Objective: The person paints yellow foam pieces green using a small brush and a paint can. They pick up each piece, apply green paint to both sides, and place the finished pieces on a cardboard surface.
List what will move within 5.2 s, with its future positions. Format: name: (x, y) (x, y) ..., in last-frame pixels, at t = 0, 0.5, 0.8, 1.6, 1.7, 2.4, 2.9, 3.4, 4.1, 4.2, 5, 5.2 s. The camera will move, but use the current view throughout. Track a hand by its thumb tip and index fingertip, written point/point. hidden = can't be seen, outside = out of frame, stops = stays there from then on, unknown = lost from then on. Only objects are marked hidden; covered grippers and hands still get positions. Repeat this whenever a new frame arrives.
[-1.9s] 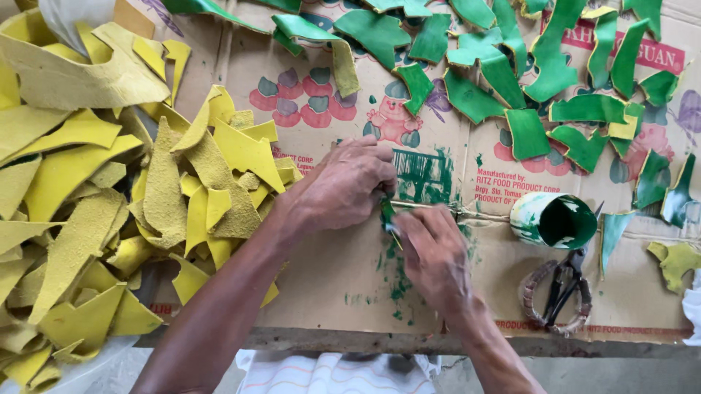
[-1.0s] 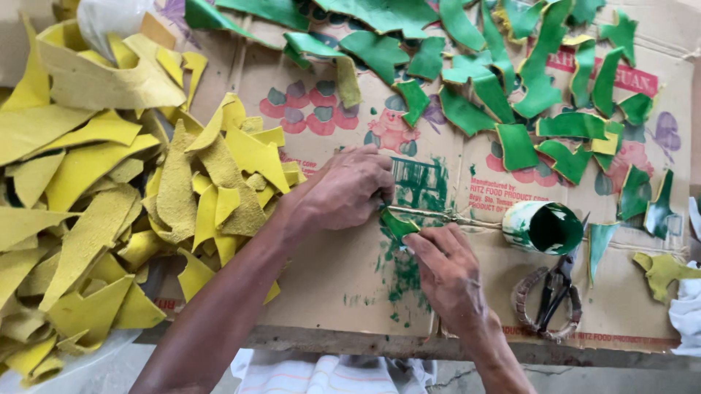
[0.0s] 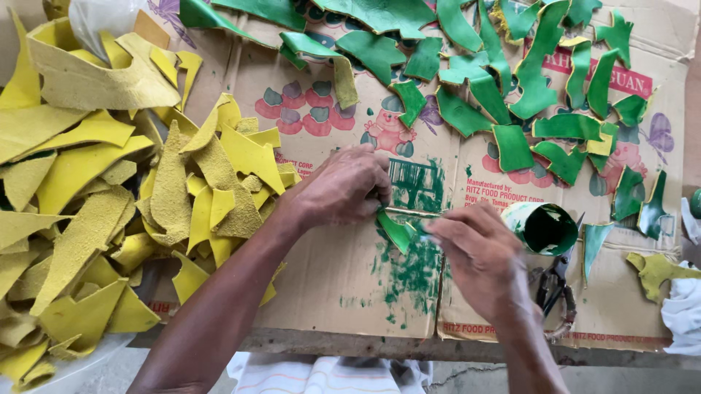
small pointed green foam piece: (395, 232) (398, 226) (422, 223) (408, 207) (410, 209) outside outside hidden hidden hidden hidden hidden
jagged forked foam piece: (253, 159) (253, 159) (253, 159) (253, 159) (253, 159) (253, 159) (253, 159) (281, 129) (404, 155) (404, 162) (403, 202) (430, 206)
small paint-soaked sponge brush: (428, 236) (433, 289) (437, 284) (407, 218) (414, 223) (417, 254) (414, 247) (438, 248) (473, 261) (465, 264) (557, 232) (557, 232)
left hand: (373, 204)/(376, 202) (370, 200)/(375, 201) (384, 203)/(392, 200) (378, 184)/(380, 179) (378, 183)/(379, 178) (227, 20)/(248, 5) (244, 143)/(269, 116) (253, 129)/(260, 112) (406, 217)/(396, 157) (421, 221)/(411, 158) (395, 197)/(382, 175) (418, 212)/(421, 183)
right hand: (434, 238)/(428, 227) (446, 294)/(438, 282) (441, 287)/(439, 274) (431, 221)/(408, 211) (437, 226)/(413, 218) (420, 257)/(419, 246) (422, 251)/(421, 236) (441, 249)/(445, 237) (472, 264)/(479, 249) (467, 267)/(473, 250) (569, 235)/(569, 226) (550, 230)/(546, 220)

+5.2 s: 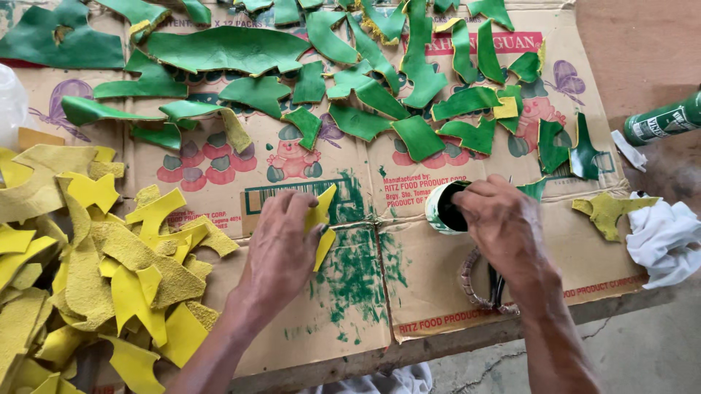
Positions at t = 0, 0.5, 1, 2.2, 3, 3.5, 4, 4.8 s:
jagged forked foam piece: (322, 222) (345, 248) (341, 245) (332, 239) (332, 243) (334, 237) (337, 249) (342, 236)
small paint-soaked sponge brush: (464, 208) (466, 206) (462, 206) (349, 279) hidden hidden hidden (361, 290)
left hand: (320, 230)/(313, 202) (331, 260)/(337, 225) (322, 253)/(329, 227) (327, 281)/(319, 272) (327, 289)/(318, 287) (327, 283)/(319, 284) (329, 285)/(321, 285) (319, 237)/(318, 227)
right hand: (464, 207)/(455, 198) (476, 212)/(474, 193) (475, 209)/(466, 196) (359, 279)/(347, 265) (340, 244)/(335, 233) (341, 250)/(328, 237) (345, 240)/(337, 230) (365, 286)/(351, 276)

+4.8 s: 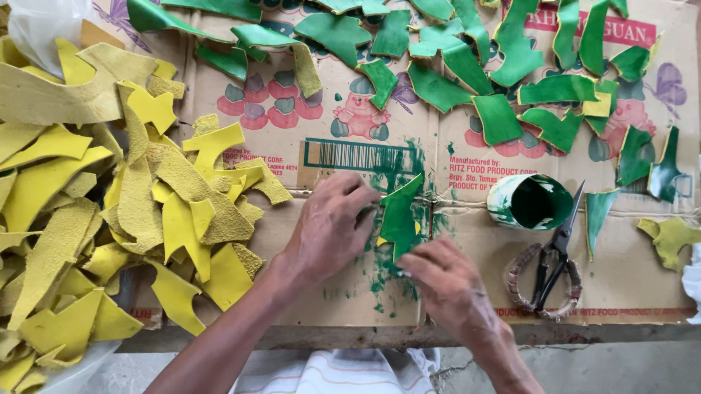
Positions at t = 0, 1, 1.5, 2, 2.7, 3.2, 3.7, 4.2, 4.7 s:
jagged forked foam piece: (400, 216) (397, 201) (410, 205) (418, 194) (409, 208) (412, 207) (405, 209) (405, 209) (411, 201)
small paint-soaked sponge brush: (403, 274) (380, 238) (444, 215) (419, 245) (422, 174) (431, 171) (415, 200) (426, 227) (434, 199)
left hand: (372, 211)/(375, 200) (358, 244)/(358, 230) (385, 234)/(373, 222) (394, 243)/(386, 234) (393, 245)/(390, 233) (390, 245)/(385, 227) (385, 248)/(371, 218) (359, 245)/(366, 207) (420, 131)/(425, 132)
right hand: (406, 269)/(396, 257) (391, 239)/(383, 231) (449, 217)/(451, 204) (421, 249)/(419, 237) (425, 176)/(428, 165) (436, 177)/(438, 162) (421, 205)/(421, 194) (428, 230)/(425, 215) (442, 206)/(440, 190)

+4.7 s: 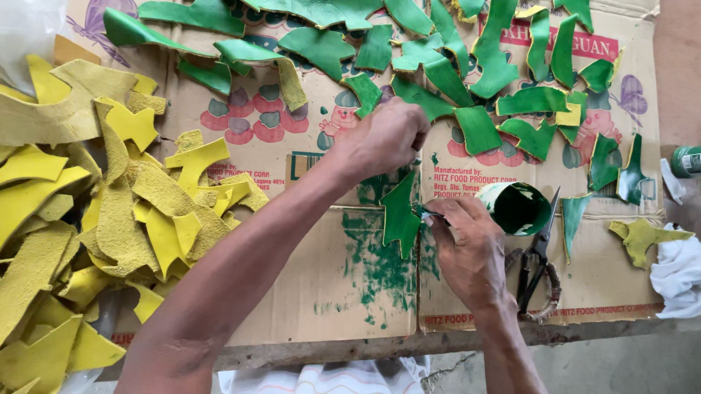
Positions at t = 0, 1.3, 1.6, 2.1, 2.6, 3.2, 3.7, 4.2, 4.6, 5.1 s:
jagged forked foam piece: (400, 213) (398, 210) (399, 219) (394, 219) (395, 219) (395, 223) (394, 214) (394, 219) (407, 226) (383, 196)
small paint-soaked sponge brush: (423, 212) (398, 242) (415, 199) (400, 235) (401, 222) (399, 200) (392, 256) (398, 294) (413, 293) (407, 279)
left hand: (407, 145)/(412, 146) (403, 163)/(409, 142) (404, 169)/(407, 143) (404, 169)/(406, 143) (404, 170)/(408, 144) (403, 168)/(406, 143) (404, 165)/(407, 142) (407, 154)/(401, 139) (404, 248)/(413, 157) (364, 228)/(396, 160)
right hand: (431, 219)/(429, 204) (409, 243)/(393, 231) (423, 199)/(421, 183) (407, 242)/(397, 229) (406, 228)/(401, 216) (407, 201)/(403, 188) (397, 252)/(392, 238) (397, 304)/(396, 290) (414, 295)/(419, 282) (405, 280)/(412, 267)

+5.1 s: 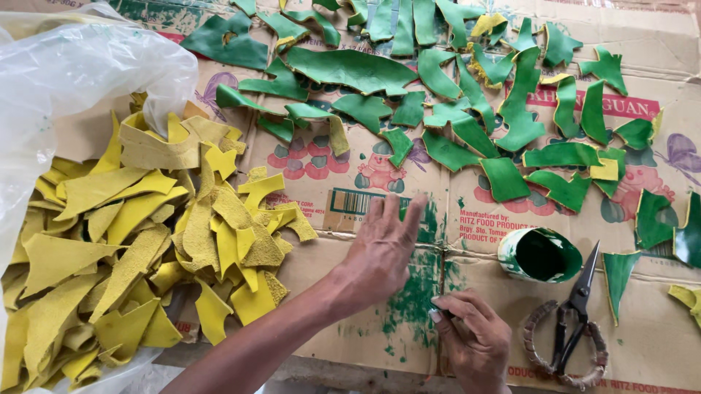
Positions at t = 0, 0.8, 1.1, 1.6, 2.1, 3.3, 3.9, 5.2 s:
jagged forked foam piece: (406, 225) (347, 153) hidden hidden hidden hidden hidden hidden
H-shaped yellow foam piece: (260, 192) (260, 192) (260, 192) (260, 192) hidden (378, 194) (385, 202) (410, 232)
small paint-soaked sponge brush: (434, 312) (385, 281) (381, 256) (367, 251) (360, 249) (469, 282) (467, 276) (466, 290)
left hand: (394, 257)/(421, 196) (358, 174)/(341, 90) (280, 68)/outside outside (246, 156)/(249, 156) (399, 262)/(398, 207) (399, 277)/(367, 216) (389, 212)/(384, 206)
right hand: (433, 314)/(439, 300) (390, 282)/(395, 272) (385, 251)/(386, 242) (377, 250)/(373, 237) (363, 253)/(366, 237) (471, 287)/(482, 276) (468, 283)/(480, 270) (468, 297)/(480, 284)

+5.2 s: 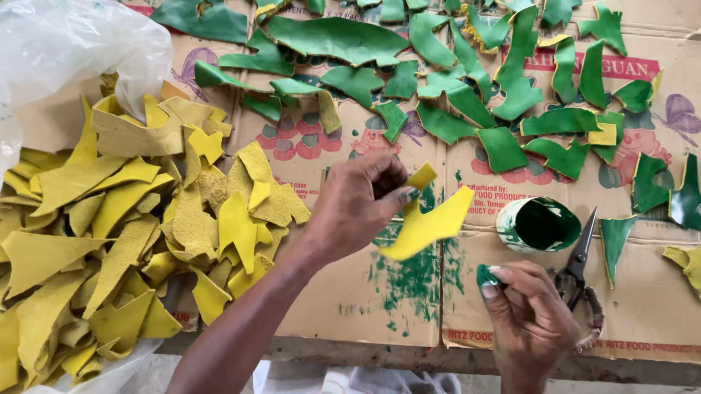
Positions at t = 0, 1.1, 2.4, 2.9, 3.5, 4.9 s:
H-shaped yellow foam piece: (425, 219) (406, 238) (421, 237) (411, 237) (408, 241) (411, 235)
small paint-soaked sponge brush: (486, 277) (481, 285) (441, 227) (421, 210) (413, 217) hidden
left hand: (403, 199)/(397, 193) (420, 199)/(421, 179) (391, 280)/(408, 246) (383, 309)/(400, 262) (382, 309)/(397, 261) (378, 297)/(393, 258)
right hand: (488, 284)/(501, 270) (481, 291)/(492, 277) (444, 233)/(444, 217) (424, 214)/(421, 206) (417, 217)/(413, 209) (419, 243)/(403, 230)

